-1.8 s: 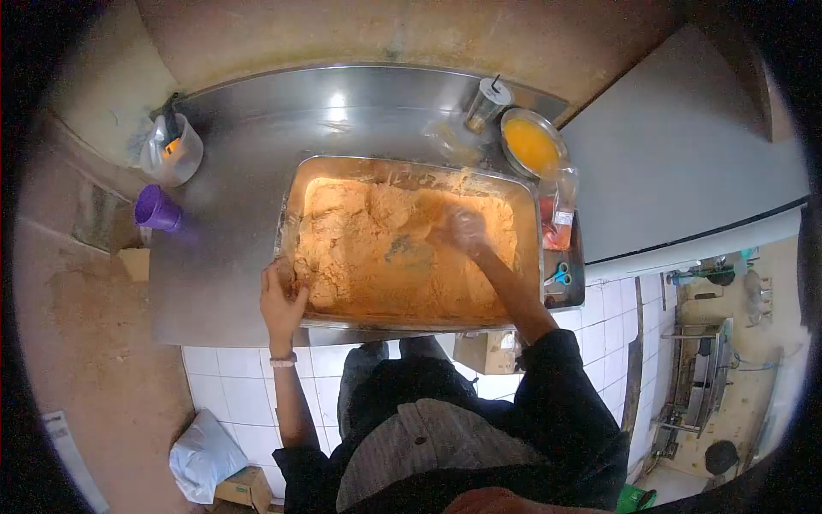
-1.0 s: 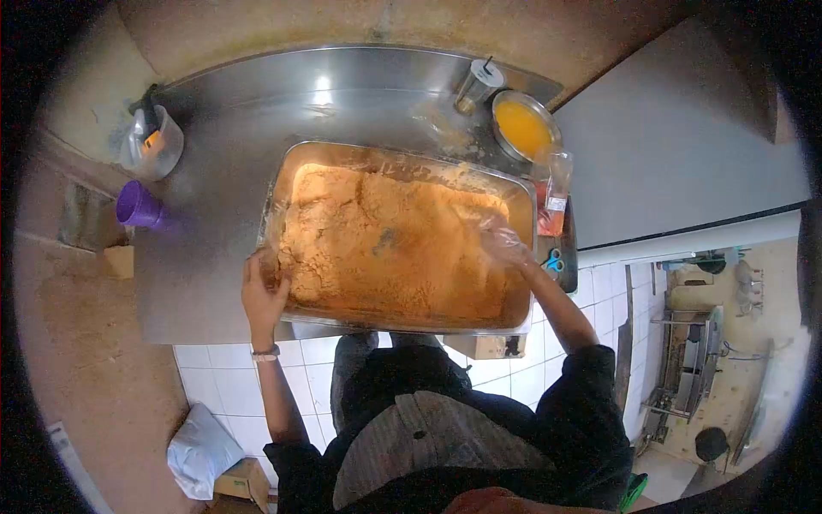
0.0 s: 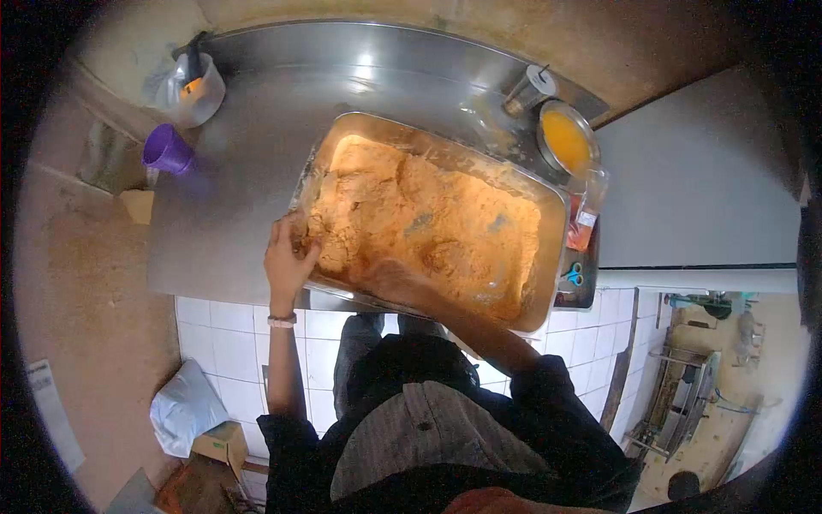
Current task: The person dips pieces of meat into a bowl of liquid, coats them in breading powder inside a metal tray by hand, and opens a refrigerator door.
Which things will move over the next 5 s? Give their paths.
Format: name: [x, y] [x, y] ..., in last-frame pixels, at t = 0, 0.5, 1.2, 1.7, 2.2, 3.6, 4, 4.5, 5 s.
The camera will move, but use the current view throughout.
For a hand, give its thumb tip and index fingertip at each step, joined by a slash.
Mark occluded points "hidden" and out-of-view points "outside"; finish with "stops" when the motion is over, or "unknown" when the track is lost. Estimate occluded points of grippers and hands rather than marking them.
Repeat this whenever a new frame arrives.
left hand: [316, 241]/[298, 216] [314, 240]/[299, 216] [315, 239]/[300, 215] [315, 240]/[300, 216] [315, 241]/[301, 217] [317, 239]/[304, 217] [316, 241]/[303, 217] [308, 239]/[302, 217] [325, 254]/[310, 232]
right hand: [363, 287]/[357, 279] [365, 283]/[359, 271] [441, 257]/[436, 244] [467, 231]/[462, 219] [460, 237]/[452, 230] [434, 251]/[448, 229] [425, 226]/[439, 192] [453, 220]/[453, 206] [498, 234]/[507, 224]

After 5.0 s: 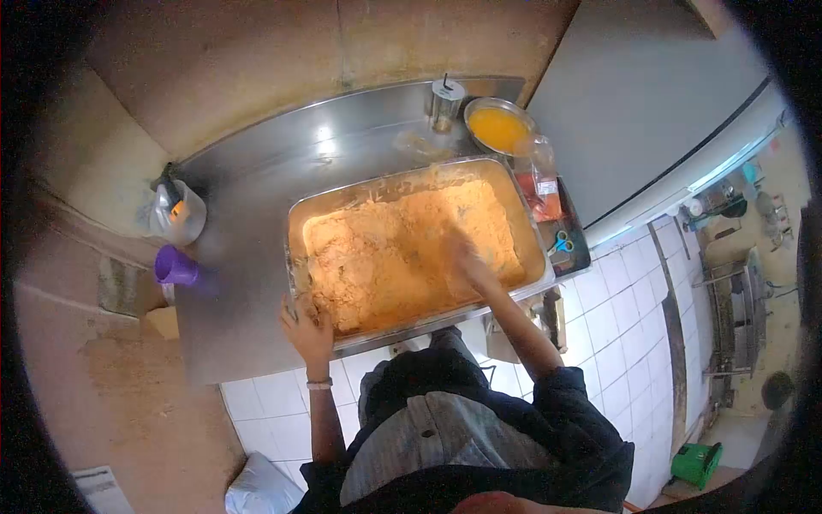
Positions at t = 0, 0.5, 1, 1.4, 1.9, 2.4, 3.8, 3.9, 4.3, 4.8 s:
crumpled clear plastic glove: [421, 144] [421, 144] [421, 144] [421, 144] [421, 154] [426, 125] [546, 324] [552, 315] [554, 331] [554, 331]
left hand: [320, 308]/[301, 294] [461, 295]/[457, 288] [466, 283]/[456, 272] [473, 221]/[467, 217] [434, 313]/[406, 304] [414, 340]/[384, 335] [557, 382]/[542, 354] [577, 366]/[568, 350] [587, 357]/[585, 348] [556, 418]/[547, 415]
right hand: [468, 238]/[469, 226] [453, 232]/[454, 215] [429, 251]/[426, 235] [470, 218]/[467, 205] [418, 154]/[421, 152] [435, 131]/[436, 123] [583, 322]/[578, 315] [588, 317]/[591, 309] [667, 227]/[664, 220] [654, 202]/[654, 197]

